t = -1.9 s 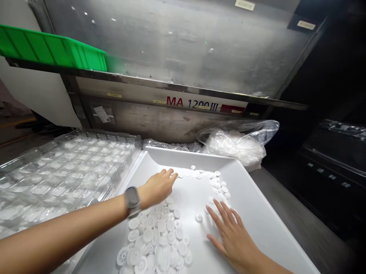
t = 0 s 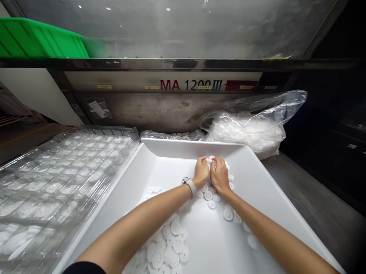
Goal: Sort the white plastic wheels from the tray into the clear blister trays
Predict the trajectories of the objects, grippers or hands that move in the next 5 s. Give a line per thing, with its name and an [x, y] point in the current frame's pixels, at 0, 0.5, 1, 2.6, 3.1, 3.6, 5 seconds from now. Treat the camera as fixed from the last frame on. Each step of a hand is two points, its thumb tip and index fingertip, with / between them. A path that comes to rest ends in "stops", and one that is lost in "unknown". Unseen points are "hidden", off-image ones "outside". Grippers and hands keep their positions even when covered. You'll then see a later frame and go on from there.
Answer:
handful of white plastic wheels: hidden hidden hidden hidden [234, 181] [274, 259] outside
small pile of white plastic wheels: [213, 181] [220, 173] [223, 175] [232, 199] [227, 192] stops
left hand: [211, 157]/[208, 155] [185, 152]/[183, 150] [175, 203]/[175, 191] unknown
right hand: [208, 160]/[211, 155] [204, 173]/[205, 163] [199, 171]/[198, 162] [213, 168]/[217, 165] [222, 168]/[226, 172] [265, 257]/[264, 271] outside/[234, 250]

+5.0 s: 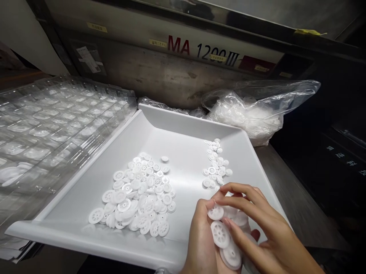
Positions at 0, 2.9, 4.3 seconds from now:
handful of white plastic wheels: [226, 234] [163, 219] [158, 205]
left hand: [217, 197]/[228, 189] [151, 190]/[161, 176] [151, 179]/[160, 170]
right hand: [229, 218]/[216, 201] [174, 207]/[158, 194] [179, 186]/[174, 174]

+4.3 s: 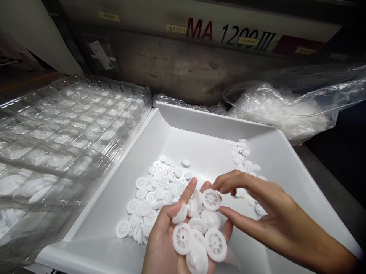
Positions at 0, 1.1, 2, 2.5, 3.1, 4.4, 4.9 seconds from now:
handful of white plastic wheels: [198, 231] [154, 232] [196, 235] [202, 234] [195, 232] [198, 231] [205, 233]
left hand: [186, 197]/[191, 183] [140, 206]/[146, 184] [179, 203]/[185, 182] [187, 202]/[190, 183] [180, 201]/[186, 180] [183, 199]/[191, 183] [193, 198]/[199, 181]
right hand: [224, 210]/[220, 196] [147, 192]/[151, 188] [210, 215]/[205, 205] [241, 231]/[212, 221] [248, 250]/[214, 226] [234, 214]/[219, 212] [223, 209]/[208, 207]

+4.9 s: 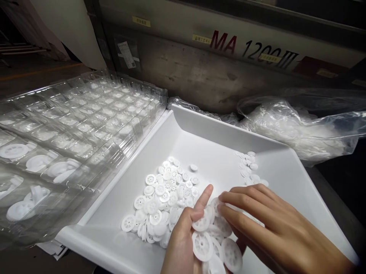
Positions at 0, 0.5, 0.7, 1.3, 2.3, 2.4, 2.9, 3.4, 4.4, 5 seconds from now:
handful of white plastic wheels: [213, 240] [213, 234] [213, 235] [217, 237] [219, 243] [221, 245] [208, 234] [208, 232] [208, 230] [212, 233]
left hand: [205, 204]/[209, 187] [203, 202]/[208, 189] [202, 202]/[208, 188] [207, 203]/[215, 186] [210, 206]/[220, 186] [212, 210]/[224, 185] [198, 208]/[207, 184] [200, 209]/[203, 188] [200, 211]/[202, 190] [204, 211]/[206, 191]
right hand: [237, 219]/[220, 215] [243, 237]/[221, 208] [242, 221]/[222, 209] [238, 231]/[217, 210] [221, 203]/[216, 202] [223, 201]/[218, 198] [223, 263]/[220, 244] [239, 242]/[233, 221] [241, 245]/[235, 228] [232, 235]/[224, 213]

